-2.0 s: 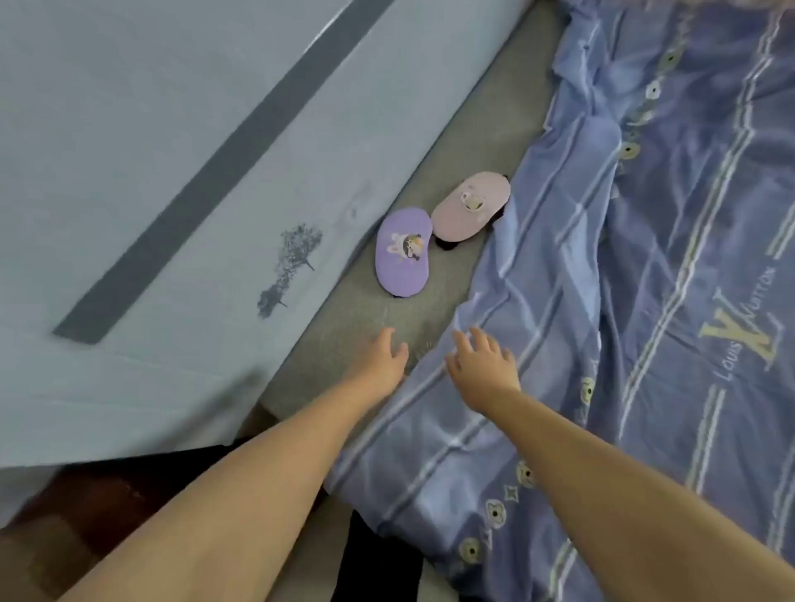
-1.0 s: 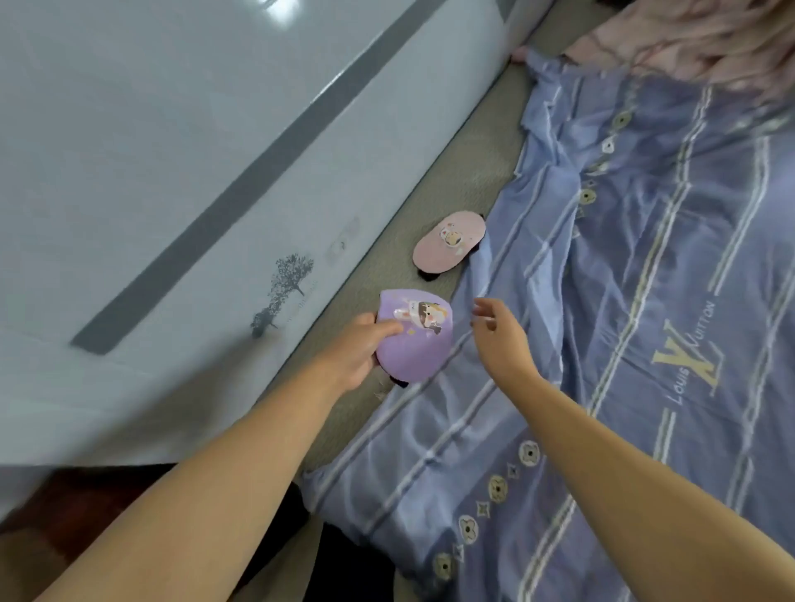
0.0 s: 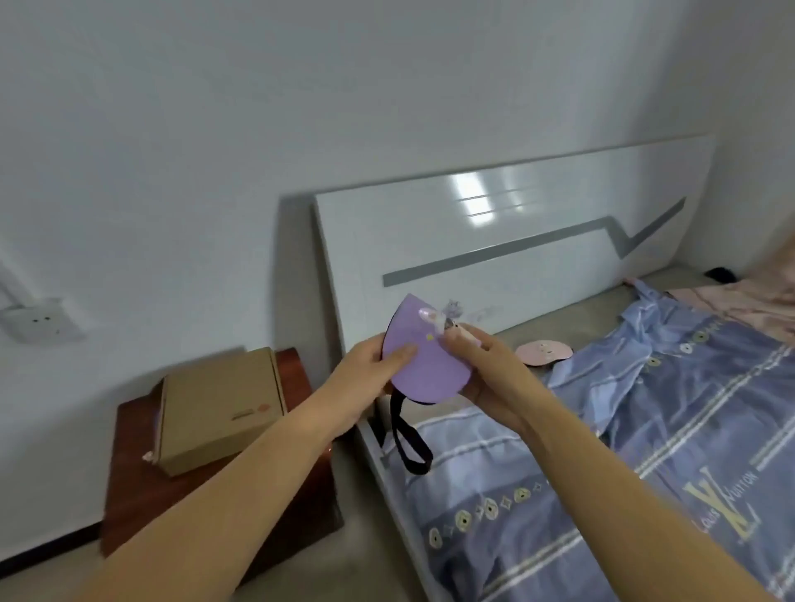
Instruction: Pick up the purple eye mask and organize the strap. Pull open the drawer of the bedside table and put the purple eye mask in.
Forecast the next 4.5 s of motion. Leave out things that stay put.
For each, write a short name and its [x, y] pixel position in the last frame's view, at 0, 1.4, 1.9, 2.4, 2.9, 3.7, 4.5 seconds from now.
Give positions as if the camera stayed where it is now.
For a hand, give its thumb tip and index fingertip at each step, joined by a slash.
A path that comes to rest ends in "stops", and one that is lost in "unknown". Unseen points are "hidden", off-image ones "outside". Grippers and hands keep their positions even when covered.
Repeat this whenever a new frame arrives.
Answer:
purple eye mask: [425, 353] [411, 396] [368, 475] [351, 583] [301, 494] [308, 549] [311, 500]
left hand: [416, 344]/[429, 341] [375, 535]/[403, 555] [331, 459]/[363, 429] [315, 526]/[346, 501] [252, 458]/[279, 432] outside [148, 569]/[149, 562]
right hand: [437, 338]/[426, 337] [426, 377]/[425, 361] [364, 459]/[354, 460] [323, 450]/[324, 461] [349, 452]/[331, 436] [321, 518]/[335, 499] [330, 477]/[328, 479]

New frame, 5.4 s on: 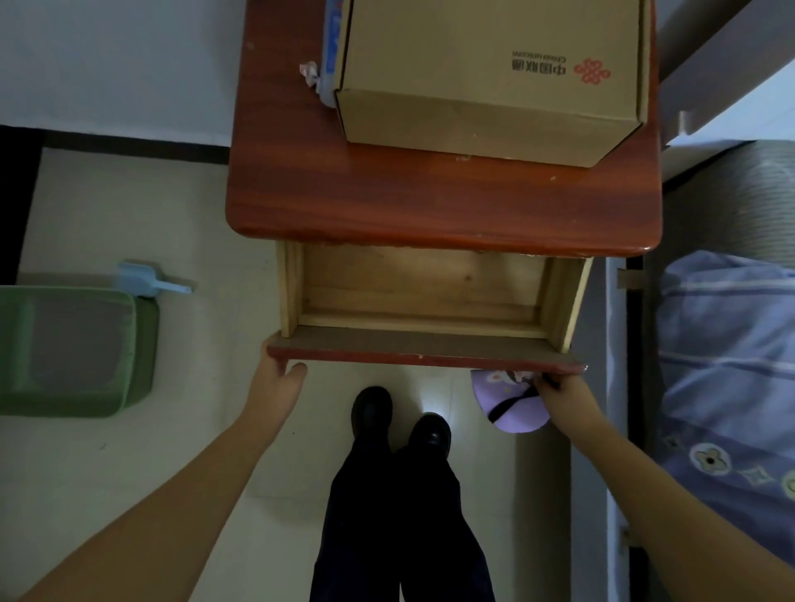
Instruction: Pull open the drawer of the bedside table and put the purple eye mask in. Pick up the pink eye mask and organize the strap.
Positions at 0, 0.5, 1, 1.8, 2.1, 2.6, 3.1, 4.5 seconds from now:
purple eye mask: [512, 400] [420, 331] [357, 277] hidden hidden hidden hidden hidden
wooden bedside table drawer: [426, 317] [446, 311] stops
left hand: [298, 367]/[290, 334] [407, 347]/[406, 343] [331, 288]/[325, 279] outside outside outside outside unknown
right hand: [537, 378]/[533, 364] [451, 330]/[446, 335] [391, 288]/[393, 298] outside outside outside outside unknown

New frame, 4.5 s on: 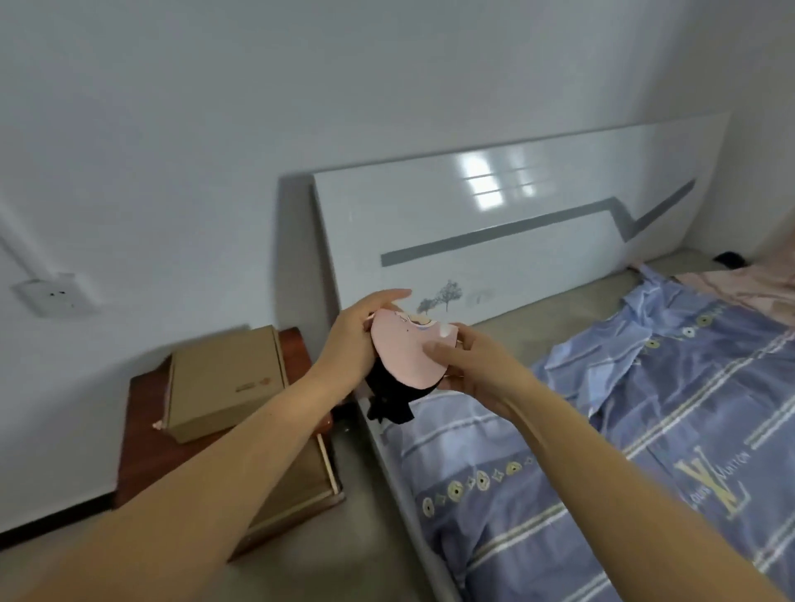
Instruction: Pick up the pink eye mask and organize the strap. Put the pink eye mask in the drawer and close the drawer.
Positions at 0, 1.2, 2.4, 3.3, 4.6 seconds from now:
pink eye mask: [410, 350] [223, 447] [154, 523] [252, 539] [263, 485]
wooden bedside table drawer: [296, 490] [296, 490] [296, 490] [296, 490] [251, 506]
left hand: [389, 323]/[413, 300] [187, 580]/outside [38, 555]/[81, 495] [236, 554]/[234, 555] [206, 555]/[209, 538]
right hand: [423, 347]/[418, 334] [254, 429]/[260, 402] [205, 455]/[199, 480] [277, 529]/[274, 532] [298, 515]/[294, 504]

